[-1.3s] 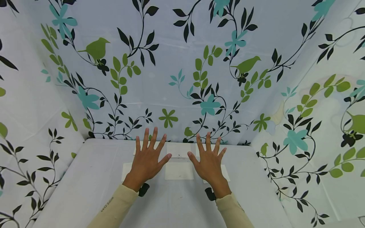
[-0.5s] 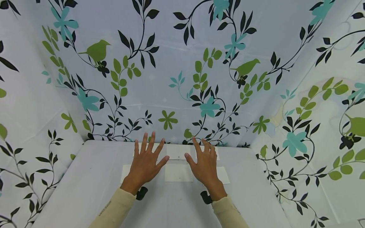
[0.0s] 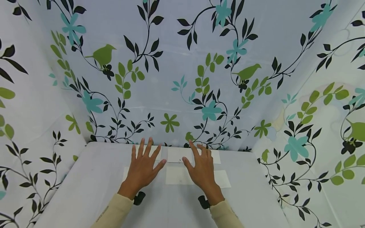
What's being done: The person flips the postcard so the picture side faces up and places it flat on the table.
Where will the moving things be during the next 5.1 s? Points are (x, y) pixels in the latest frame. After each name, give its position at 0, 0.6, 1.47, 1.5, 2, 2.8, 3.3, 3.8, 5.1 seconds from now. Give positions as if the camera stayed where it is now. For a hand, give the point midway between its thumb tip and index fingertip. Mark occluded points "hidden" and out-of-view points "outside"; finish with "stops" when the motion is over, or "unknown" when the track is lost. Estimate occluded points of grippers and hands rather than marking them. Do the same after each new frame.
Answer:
left hand: (160, 153) (154, 156) (145, 159) (144, 159) (139, 162) (130, 167) (127, 170) (125, 171) (125, 174)
right hand: (183, 149) (179, 151) (173, 158) (172, 158) (167, 160) (161, 163) (156, 165) (153, 169) (149, 174)

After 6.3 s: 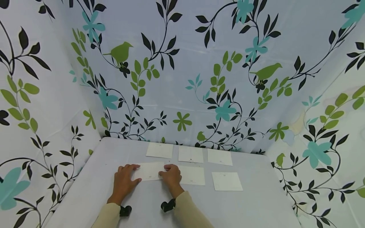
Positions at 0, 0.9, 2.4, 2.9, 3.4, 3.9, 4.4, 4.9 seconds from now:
pale pink postcard with red text and white back: (150, 172) (150, 171) (155, 168) (155, 168) (156, 166) (156, 165) stops
left hand: (137, 172) (134, 171) (137, 167) (137, 165) (137, 165) (138, 163) stops
right hand: (159, 169) (161, 167) (168, 167) (169, 167) (169, 166) stops

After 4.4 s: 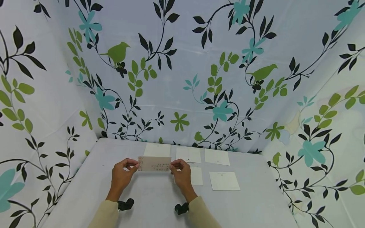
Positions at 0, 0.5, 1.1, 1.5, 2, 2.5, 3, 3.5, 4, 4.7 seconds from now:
pale pink postcard with red text and white back: (155, 164) (155, 164) (155, 165) (155, 166) (155, 168) (154, 170) stops
left hand: (136, 163) (137, 163) (137, 165) (137, 166) (138, 169) (137, 171) (137, 172) (137, 173) (137, 172) (147, 170)
right hand: (168, 164) (168, 164) (167, 166) (166, 168) (166, 170) (165, 172) (165, 173) (165, 174) (165, 173) (172, 168)

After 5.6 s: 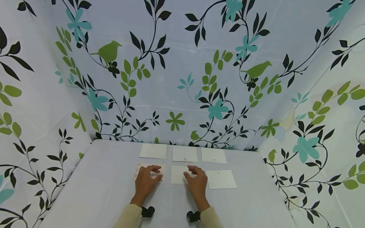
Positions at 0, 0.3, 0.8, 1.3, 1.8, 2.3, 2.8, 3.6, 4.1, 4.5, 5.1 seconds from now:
left hand: (158, 171) (162, 172) (166, 174) (168, 176) (169, 176) (169, 176) (169, 176) (169, 173) (167, 171) stops
right hand: (183, 169) (188, 170) (193, 173) (195, 175) (194, 176) (194, 174) (195, 173) stops

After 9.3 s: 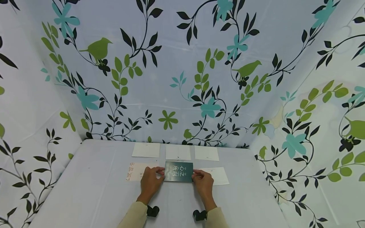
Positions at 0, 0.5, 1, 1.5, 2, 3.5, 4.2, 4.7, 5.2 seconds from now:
left hand: (161, 173) (161, 174) (161, 174) (162, 174) (171, 173) (193, 176) (198, 178) stops
right hand: (190, 173) (190, 175) (190, 176) (192, 175) (198, 172) (214, 173) (220, 174) stops

